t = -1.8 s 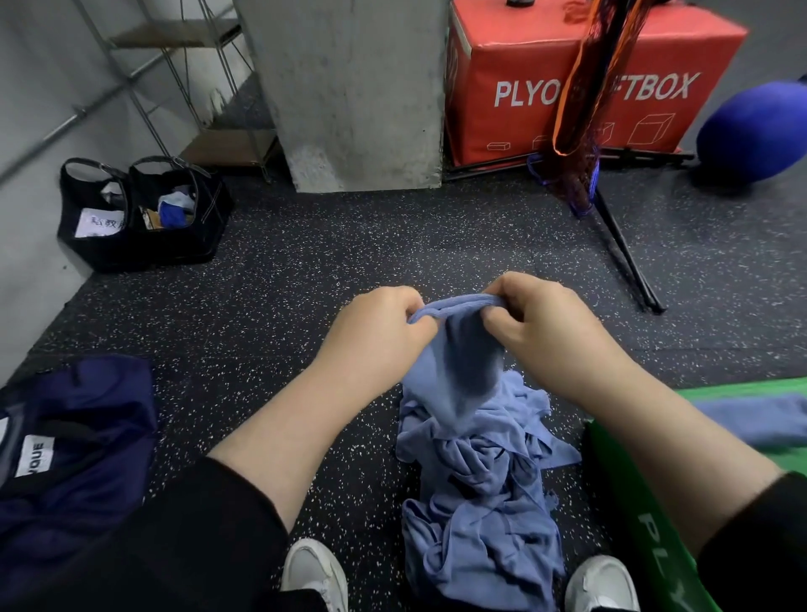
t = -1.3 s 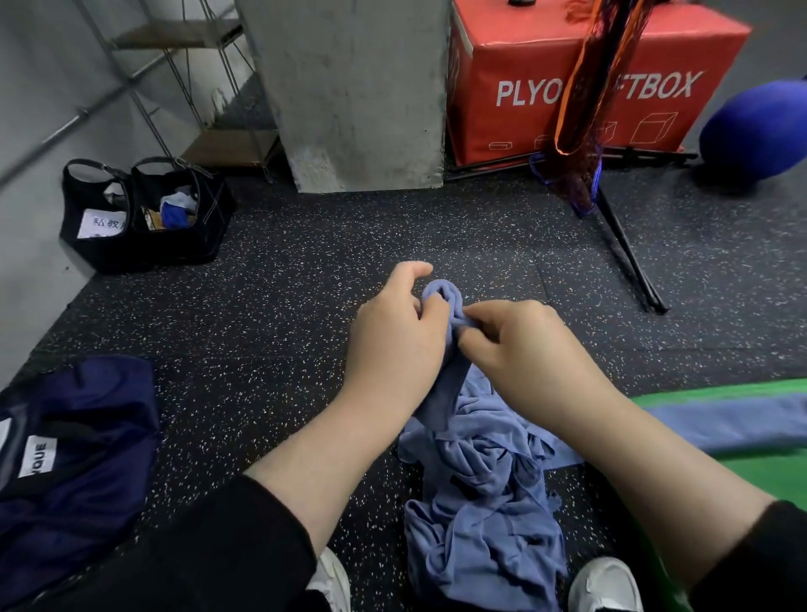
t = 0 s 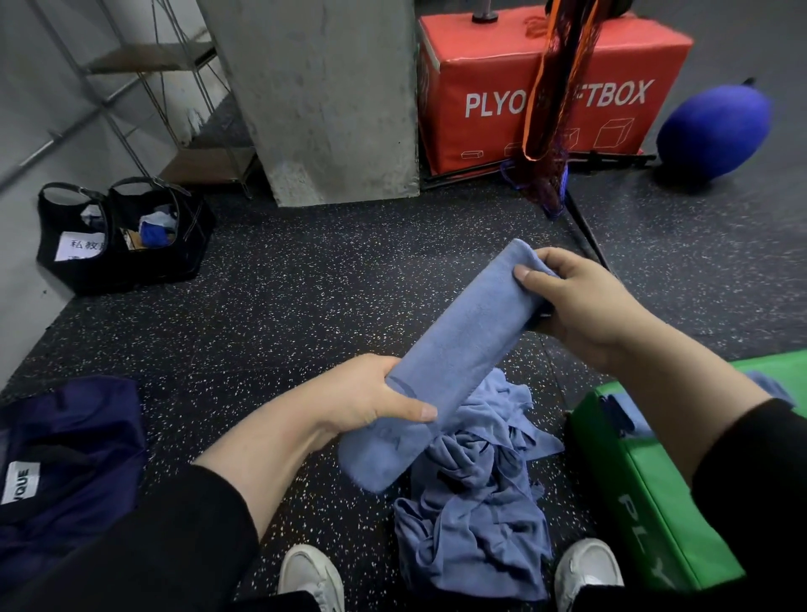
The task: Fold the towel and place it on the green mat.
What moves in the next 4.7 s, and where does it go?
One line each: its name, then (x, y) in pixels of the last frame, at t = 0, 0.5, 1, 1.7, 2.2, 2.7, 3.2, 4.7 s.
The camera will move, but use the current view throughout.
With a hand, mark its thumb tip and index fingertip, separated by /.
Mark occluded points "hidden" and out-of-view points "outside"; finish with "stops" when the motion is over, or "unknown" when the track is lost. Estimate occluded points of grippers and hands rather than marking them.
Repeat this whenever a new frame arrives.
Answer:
blue towel with YOGA print: (451, 357) (482, 362) (604, 351) (735, 398) (713, 397) (728, 396) stops
blue towel: hidden hidden hidden hidden hidden hidden (483, 424) (471, 356)
left hand: (440, 422)/(429, 396) (409, 428)/(403, 420) (497, 385)/(494, 376) (646, 407)/(645, 409) (637, 393)/(621, 374) (661, 416)/(650, 396) (442, 370)/(428, 369) (427, 324)/(419, 343)
right hand: (513, 273)/(508, 273) (568, 294)/(560, 293) (715, 299)/(708, 303) outside (779, 374)/(800, 371) (690, 379)/(694, 365) (506, 364)/(508, 362) (490, 286)/(476, 293)

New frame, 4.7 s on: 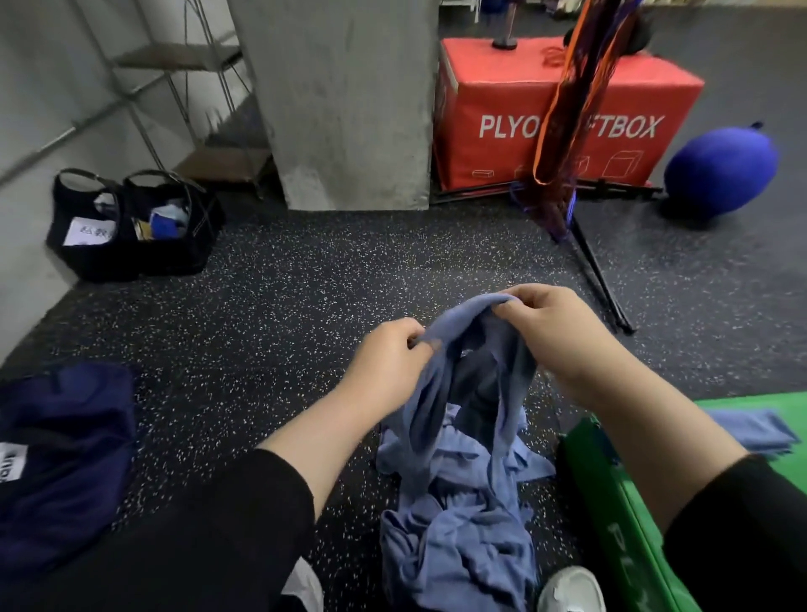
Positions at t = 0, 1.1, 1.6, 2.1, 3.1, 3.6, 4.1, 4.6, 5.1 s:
blue towel: (473, 372) (449, 368) (440, 367) (453, 375) (445, 381) (423, 365) (459, 373) (429, 351) (434, 353)
left hand: (431, 337)/(423, 355) (426, 303)/(423, 323) (411, 326)/(421, 330) (428, 314)/(449, 320) (454, 321)/(451, 291) (414, 287)/(403, 308) (453, 316)/(452, 301) (387, 284)/(375, 302) (366, 281)/(359, 298)
right hand: (496, 305)/(482, 311) (452, 318)/(466, 306) (483, 298)/(477, 315) (439, 334)/(436, 315) (455, 315)/(443, 314) (487, 314)/(487, 319) (462, 306)/(448, 311) (496, 318)/(489, 324) (467, 307)/(469, 329)

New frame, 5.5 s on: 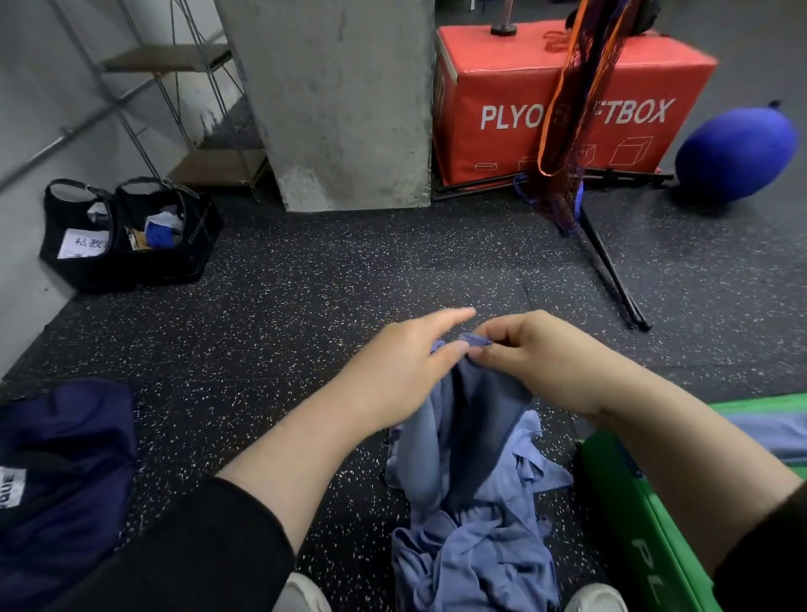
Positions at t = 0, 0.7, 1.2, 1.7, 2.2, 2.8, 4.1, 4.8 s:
blue towel: (464, 416) (448, 383) (452, 410) (463, 379) (456, 442) (441, 404) (392, 428) (446, 409)
left hand: (467, 345)/(481, 316) (417, 311)/(427, 276) (463, 339)/(475, 287) (436, 301)/(438, 251) (423, 392)/(425, 385) (337, 362)/(330, 377) (446, 336)/(451, 345) (374, 398)/(358, 411)
right hand: (462, 345)/(464, 361) (485, 331)/(468, 350) (474, 340)/(445, 341) (487, 332)/(466, 340) (498, 348)/(482, 366) (547, 335)/(537, 348) (447, 375)/(444, 317) (496, 302)/(492, 313)

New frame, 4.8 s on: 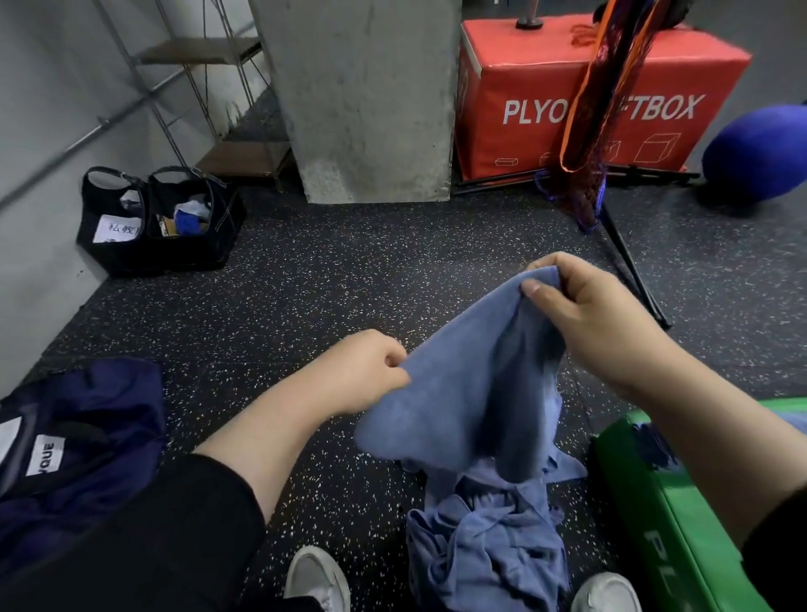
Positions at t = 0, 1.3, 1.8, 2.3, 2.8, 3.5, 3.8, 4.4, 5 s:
blue towel: (473, 385) (469, 388) (464, 382) (476, 363) (474, 375) (456, 353) (464, 370) (447, 362) (458, 365)
left hand: (403, 375)/(387, 385) (433, 300)/(434, 327) (466, 310)/(458, 345) (489, 337)/(486, 370) (460, 351)/(442, 341) (445, 312)/(414, 320) (441, 331)/(437, 332) (434, 314)/(443, 331) (488, 345)/(478, 327)
right hand: (525, 284)/(521, 295) (504, 308)/(504, 336) (474, 319)/(453, 336) (477, 314)/(459, 328) (506, 326)/(484, 333) (513, 310)/(512, 322) (510, 318)/(507, 324) (474, 336)/(493, 353) (493, 310)/(475, 295)

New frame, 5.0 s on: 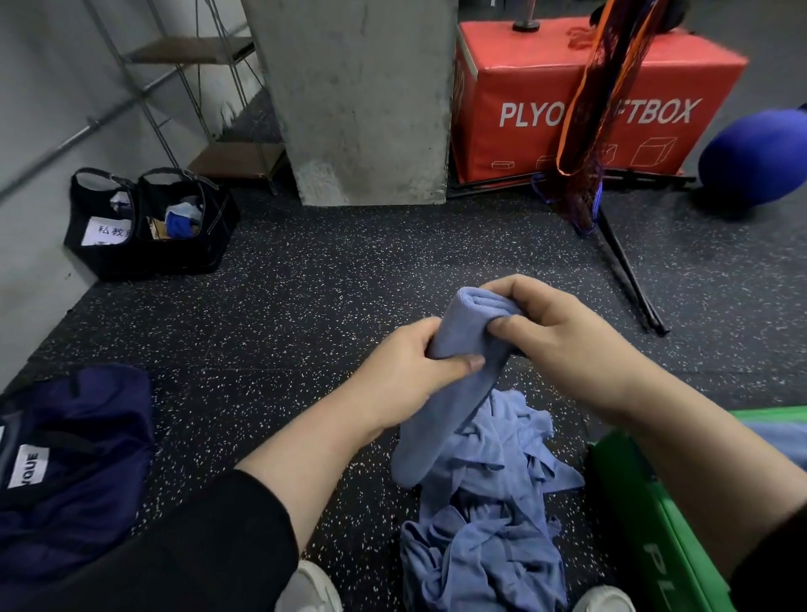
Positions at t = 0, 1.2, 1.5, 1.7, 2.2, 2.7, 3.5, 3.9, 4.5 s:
blue towel: (451, 382) (473, 367) (460, 357) (463, 357) (454, 369) (448, 368) (449, 365) (458, 358) (453, 397)
left hand: (482, 361)/(472, 341) (470, 367)/(444, 295) (470, 323)/(468, 283) (463, 323)/(471, 310) (445, 323)/(452, 354) (442, 342)/(444, 300) (453, 304)/(446, 299) (400, 285)/(462, 302) (481, 395)/(474, 364)
right hand: (488, 325)/(469, 309) (486, 305)/(492, 301) (460, 309)/(453, 301) (482, 319)/(463, 311) (476, 333)/(450, 322) (467, 336)/(432, 330) (458, 345)/(436, 354) (462, 337)/(446, 318) (478, 308)/(478, 312)

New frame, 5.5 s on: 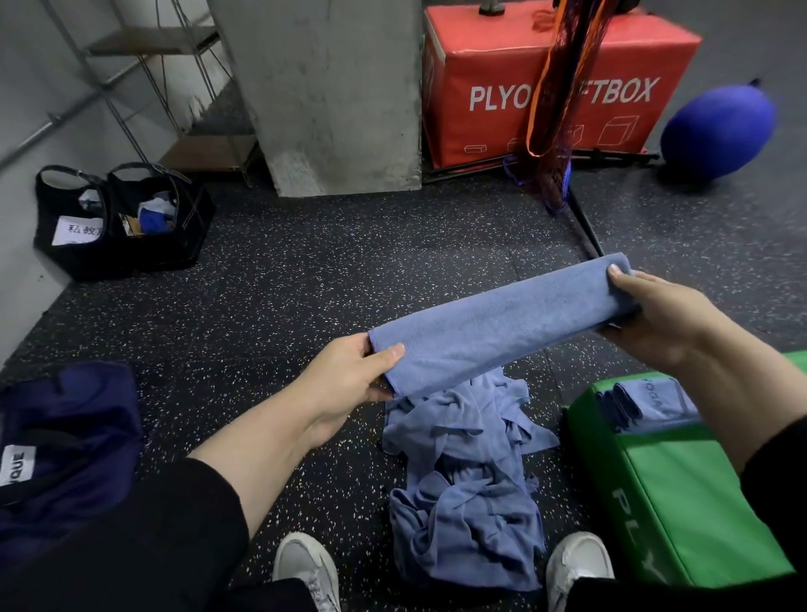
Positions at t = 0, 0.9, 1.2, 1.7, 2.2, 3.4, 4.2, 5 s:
blue towel: (502, 326) (662, 327) (739, 371) (709, 388) (704, 393) (710, 395) stops
blue towel: hidden hidden hidden hidden hidden (446, 405) (452, 394) (442, 350)
left hand: (399, 348)/(411, 341) (567, 337)/(562, 351) (656, 374)/(649, 381) (646, 386)/(645, 398) (690, 436)/(680, 394) (406, 391)/(403, 396) (411, 349)/(406, 346) (433, 275)/(435, 300)
right hand: (605, 271)/(593, 272) (785, 285)/(794, 298) outside (794, 367)/(794, 369) (722, 385)/(747, 368) (470, 423)/(453, 418) (449, 319)/(441, 311) (483, 280)/(461, 287)

